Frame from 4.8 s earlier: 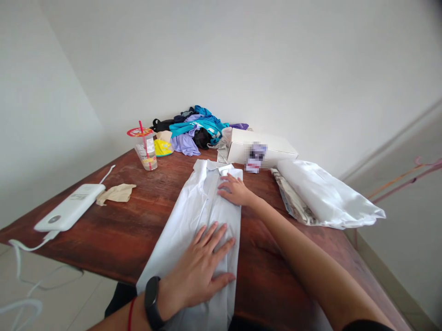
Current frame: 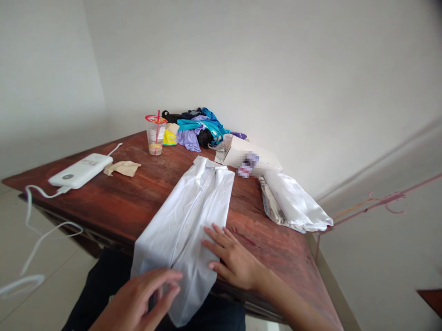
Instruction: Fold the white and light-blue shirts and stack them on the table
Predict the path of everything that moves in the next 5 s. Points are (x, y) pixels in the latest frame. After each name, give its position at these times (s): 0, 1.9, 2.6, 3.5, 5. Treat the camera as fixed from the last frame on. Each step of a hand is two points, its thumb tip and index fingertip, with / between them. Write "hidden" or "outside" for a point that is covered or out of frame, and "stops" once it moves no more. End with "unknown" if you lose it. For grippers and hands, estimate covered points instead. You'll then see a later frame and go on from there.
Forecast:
white collared shirt: (189, 228) (189, 219) stops
right hand: (208, 271)/(200, 243) (201, 202)/(203, 187) stops

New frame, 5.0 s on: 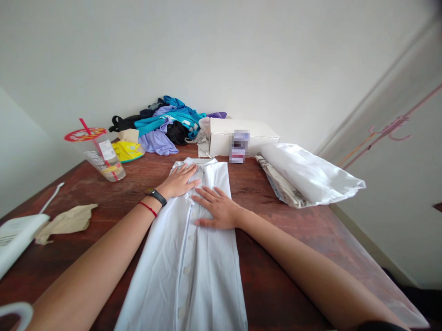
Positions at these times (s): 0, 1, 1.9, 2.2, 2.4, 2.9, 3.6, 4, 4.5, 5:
right hand: (195, 226)/(192, 197) (195, 225)/(192, 197) (195, 224)/(191, 197) (198, 215)/(192, 197) (201, 210)/(193, 197) (207, 203)/(199, 200) (199, 218)/(196, 214) (196, 212)/(195, 193) (195, 211)/(194, 193) (213, 222)/(217, 207)

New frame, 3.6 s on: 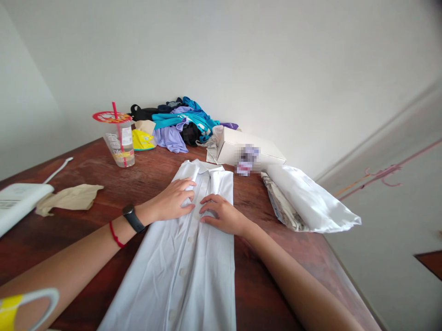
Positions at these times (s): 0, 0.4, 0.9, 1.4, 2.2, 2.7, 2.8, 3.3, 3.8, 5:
white collared shirt: (185, 246) (185, 246) (185, 246) (185, 246) (194, 258) (235, 253) (236, 252) (234, 244) (233, 241) (236, 240)
left hand: (192, 205)/(190, 204) (192, 204)/(198, 189) (196, 204)/(199, 190) (199, 204)/(200, 190) (200, 203)/(199, 190) (234, 268)/(235, 227) outside/(272, 307) outside outside outside
right hand: (201, 220)/(199, 216) (199, 214)/(200, 195) (198, 213)/(199, 194) (216, 228)/(221, 213) outside/(251, 311) (314, 286)/(297, 265) (309, 276)/(296, 257) (335, 300)/(305, 262) (336, 298)/(311, 271) (347, 281)/(324, 268)

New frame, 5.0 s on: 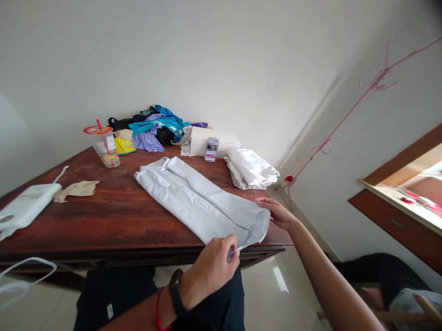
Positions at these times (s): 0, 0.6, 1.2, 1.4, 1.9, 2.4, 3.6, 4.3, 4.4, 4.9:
white collared shirt: (203, 202) (190, 199) (185, 194) (183, 194) (182, 195) (185, 199) (189, 221) stops
left hand: (235, 253)/(237, 256) (202, 222)/(198, 221) (172, 203)/(179, 198) (165, 194)/(173, 194) (164, 197)/(166, 193) (166, 199)/(171, 195) (158, 227)/(156, 211) (149, 278)/(148, 264) (154, 283)/(150, 269) (161, 267)/(167, 273)
right hand: (258, 203)/(253, 203) (235, 186)/(241, 193) (207, 173)/(213, 179) (206, 171)/(209, 176) (200, 175)/(203, 178) (205, 179)/(205, 182) (218, 211)/(220, 204) (236, 233)/(235, 233) (234, 242)/(234, 244) (230, 241)/(230, 253)

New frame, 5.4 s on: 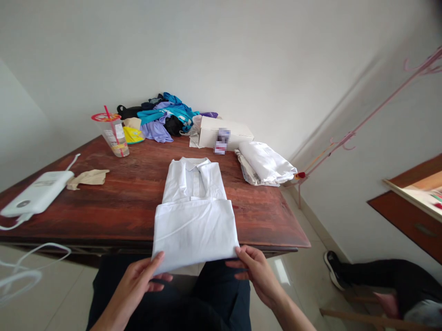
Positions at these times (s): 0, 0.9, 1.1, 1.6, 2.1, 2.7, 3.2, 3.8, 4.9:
white collared shirt: (196, 214) (195, 213) (195, 213) (193, 214) (192, 212) (190, 206) (191, 207) stops
left hand: (166, 253)/(170, 263) (190, 240)/(199, 212) (167, 254)/(185, 220) (154, 237)/(179, 220) (155, 235)/(165, 228) (164, 196)/(160, 184) (162, 192)/(167, 190) (193, 206)/(189, 188) (190, 201)/(186, 185)
right hand: (235, 247)/(235, 258) (205, 237)/(201, 210) (217, 250)/(209, 216) (234, 248)/(215, 221) (227, 231)/(221, 223) (216, 194)/(214, 199) (220, 196)/(220, 200) (223, 200)/(223, 205) unknown

